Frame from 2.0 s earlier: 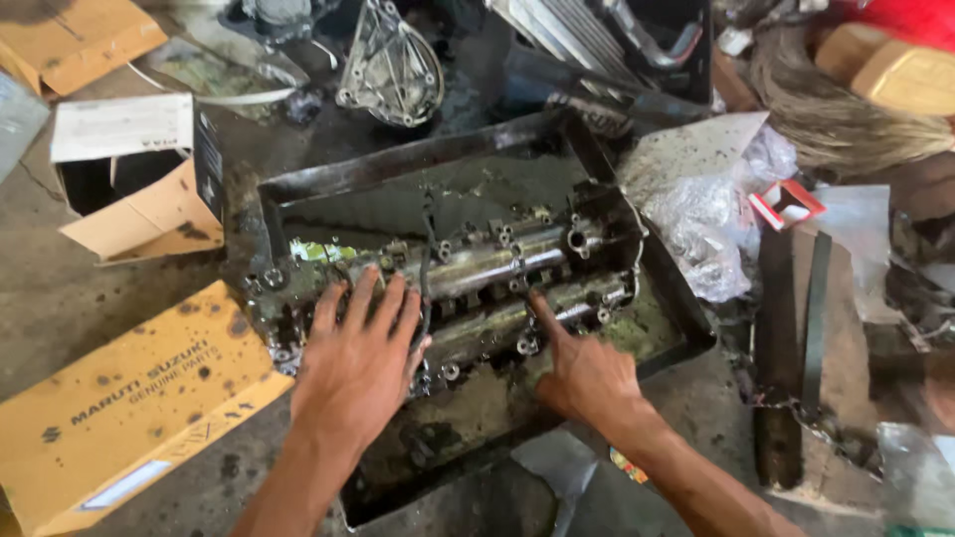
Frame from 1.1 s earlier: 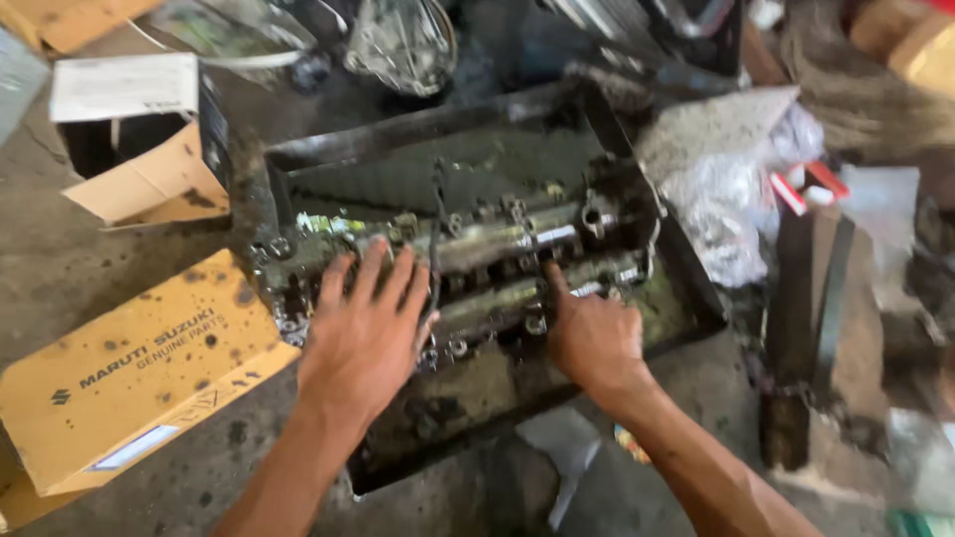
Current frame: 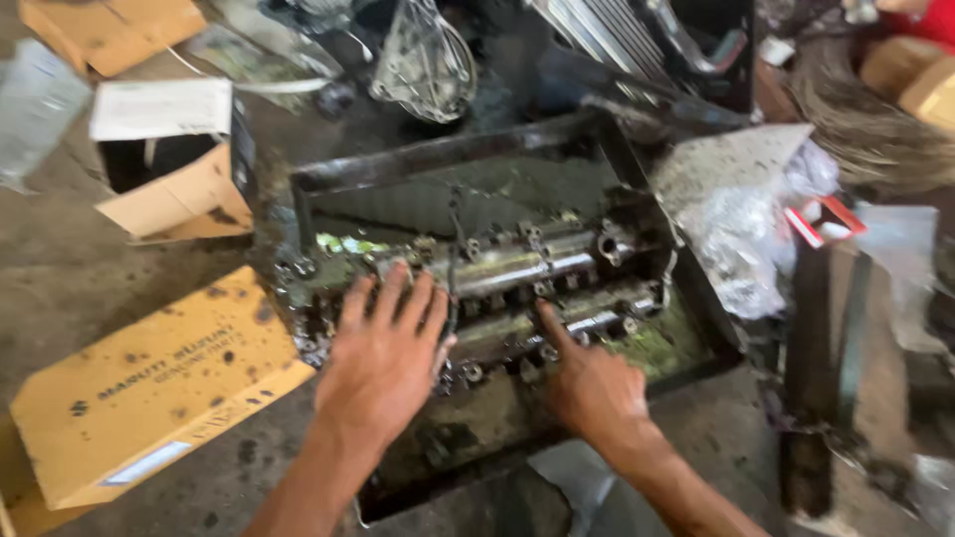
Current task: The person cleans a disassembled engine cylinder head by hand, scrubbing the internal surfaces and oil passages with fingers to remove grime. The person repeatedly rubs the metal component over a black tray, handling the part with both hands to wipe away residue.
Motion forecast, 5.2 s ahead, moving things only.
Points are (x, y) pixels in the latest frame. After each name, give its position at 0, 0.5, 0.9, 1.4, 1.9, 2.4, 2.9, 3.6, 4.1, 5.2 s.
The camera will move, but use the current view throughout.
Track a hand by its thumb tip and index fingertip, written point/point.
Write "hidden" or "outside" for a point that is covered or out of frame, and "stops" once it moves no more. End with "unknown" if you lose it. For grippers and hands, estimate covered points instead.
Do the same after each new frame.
right hand: (566, 376)/(543, 299) (564, 384)/(541, 302) (569, 349)/(546, 278) (566, 356)/(540, 292) (553, 365)/(528, 287) (560, 361)/(521, 297) (556, 356)/(524, 287) (565, 368)/(543, 296) (554, 382)/(538, 306) (594, 357)/(597, 285)

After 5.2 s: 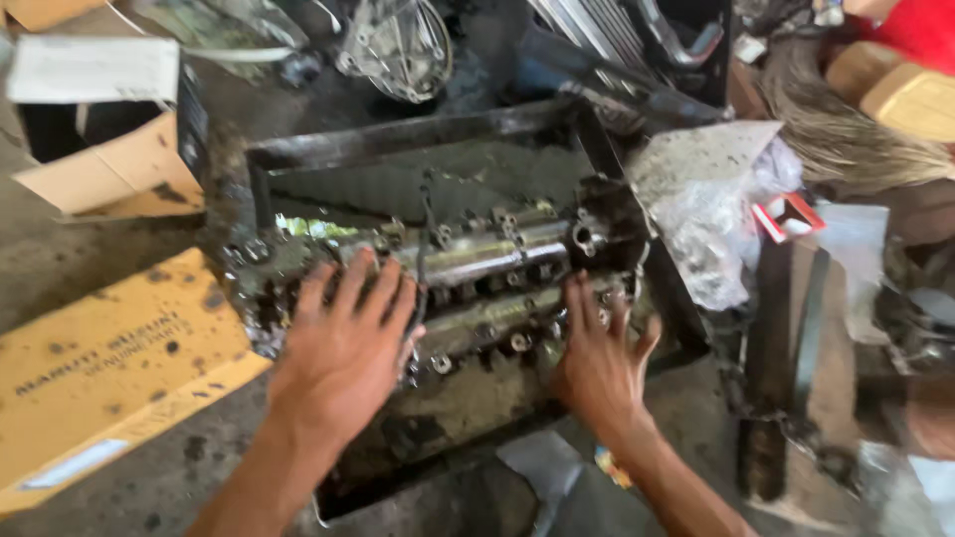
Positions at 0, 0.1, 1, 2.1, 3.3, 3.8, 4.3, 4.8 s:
metal engine cylinder head: (439, 291) (435, 289) (446, 287) (462, 299) stops
left hand: (415, 336)/(408, 275) (413, 332)/(407, 271) (418, 341)/(414, 278) (408, 358)/(376, 257) (403, 358)/(373, 259) (411, 350)/(382, 258) (410, 344)/(379, 245) (416, 353)/(379, 258)
right hand: (571, 352)/(575, 280) (570, 358)/(569, 293) (553, 345)/(540, 280) (530, 362)/(482, 287) (468, 364)/(440, 296) (486, 370)/(469, 289) (475, 394)/(468, 317) (458, 403)/(455, 330)

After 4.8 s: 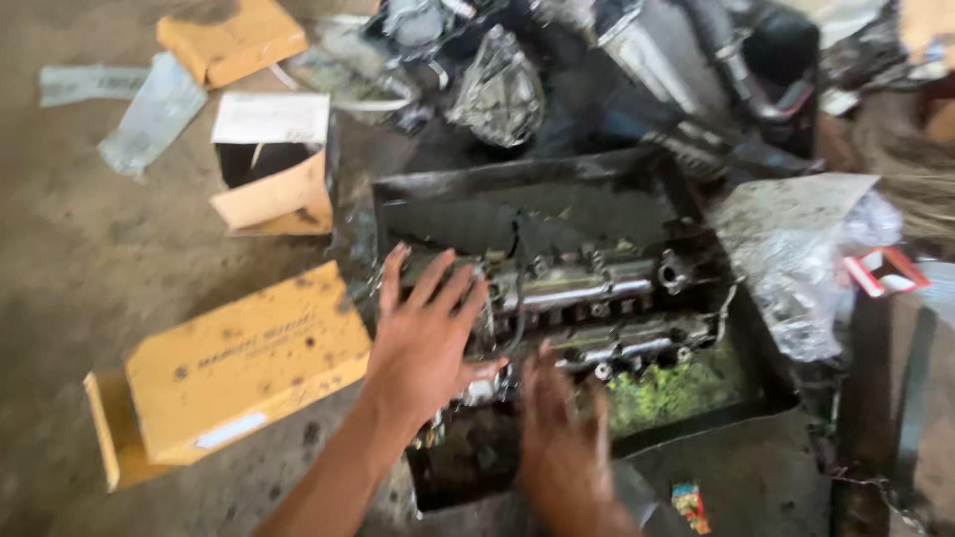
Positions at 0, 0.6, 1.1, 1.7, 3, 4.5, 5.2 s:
right hand: (530, 424)/(535, 354) (542, 416)/(538, 329) (536, 417)/(507, 350) (606, 406)/(565, 325) (629, 397)/(622, 332) (632, 417)/(644, 359) (626, 442)/(618, 355)

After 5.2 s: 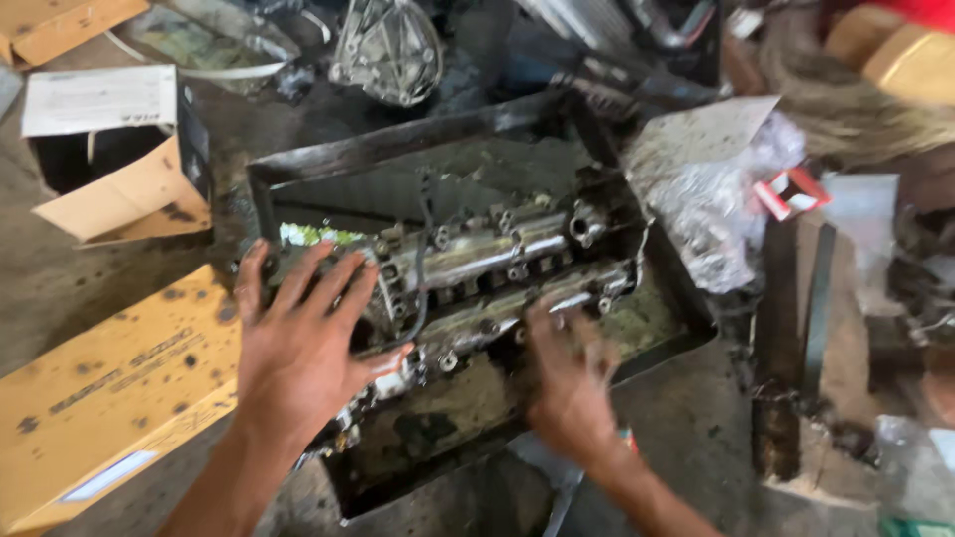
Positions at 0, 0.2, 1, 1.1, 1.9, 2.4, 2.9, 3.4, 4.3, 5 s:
metal engine cylinder head: (448, 291) (442, 297) (442, 288) (445, 289) (453, 288) (454, 272) (468, 270) (449, 211) (426, 176) (421, 187)
left hand: (408, 353)/(365, 274) (407, 365)/(361, 278) (396, 399)/(381, 303) (376, 396)/(388, 308) (374, 393)/(283, 382) (378, 384)/(285, 376) (387, 350)/(306, 387) (340, 260)/(263, 318) (296, 207)/(219, 233) (302, 207)/(228, 230)
right hand: (556, 394)/(538, 311) (559, 389)/(557, 292) (554, 372)/(549, 284) (541, 373)/(519, 301) (529, 290)/(514, 269) (475, 266)/(458, 253) (487, 190)/(469, 186) (420, 119)/(407, 123) (428, 331)/(405, 296) (410, 337)/(353, 224)

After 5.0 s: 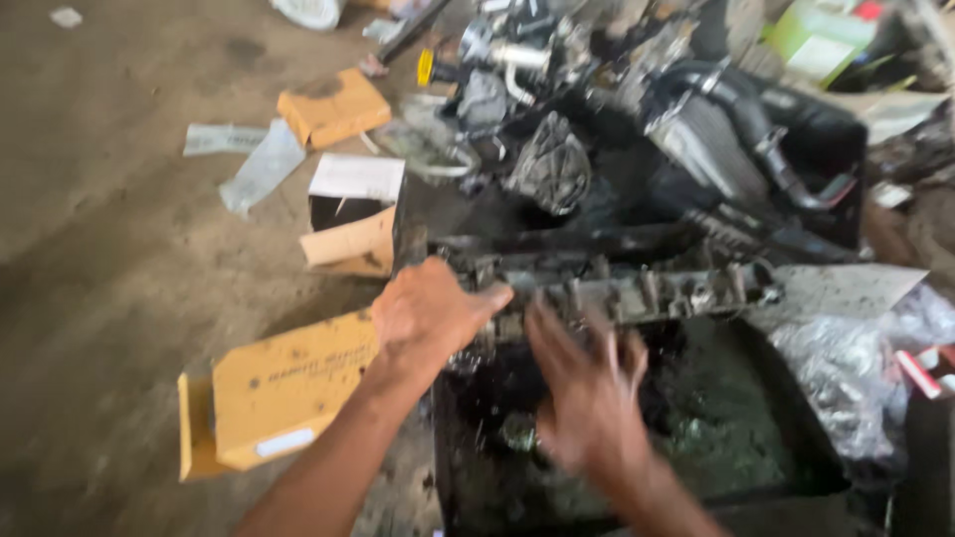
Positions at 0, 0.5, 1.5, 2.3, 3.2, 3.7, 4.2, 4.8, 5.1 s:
metal engine cylinder head: (594, 298) (593, 289) (598, 303) (587, 317) (600, 320) (594, 315) stops
left hand: (508, 294)/(448, 298) (501, 285)/(443, 295) (510, 308)/(446, 318) (506, 315)/(443, 329) (516, 327)/(453, 335) (513, 324)/(452, 336) (512, 318)/(447, 316) (511, 312)/(448, 318) (510, 308)/(451, 317)
right hand: (556, 415)/(538, 314) (557, 383)/(540, 284) (566, 417)/(528, 311) (564, 440)/(529, 333) (564, 459)/(534, 336) (561, 392)/(536, 304) (558, 374)/(549, 337) (538, 377)/(533, 341) (536, 377)/(528, 344)

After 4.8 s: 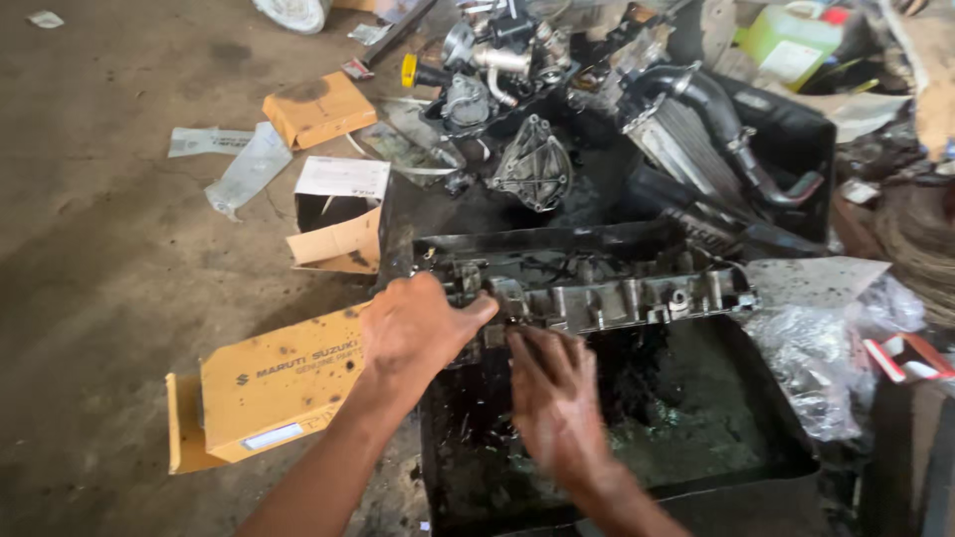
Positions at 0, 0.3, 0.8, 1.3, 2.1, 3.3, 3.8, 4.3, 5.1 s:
left hand: (493, 301)/(432, 309) (492, 297)/(435, 308) (490, 300)/(432, 310) (491, 299)/(433, 307) (488, 294)/(429, 309) (478, 284)/(454, 273) (475, 282)/(455, 280) (491, 289)/(463, 276) (479, 278)/(454, 265)
right hand: (521, 365)/(516, 330) (519, 365)/(510, 333) (523, 388)/(513, 343) (516, 381)/(507, 340) (578, 393)/(566, 375) (579, 309)/(660, 253) (593, 374)/(577, 303) (617, 381)/(579, 321) (605, 391)/(573, 307)

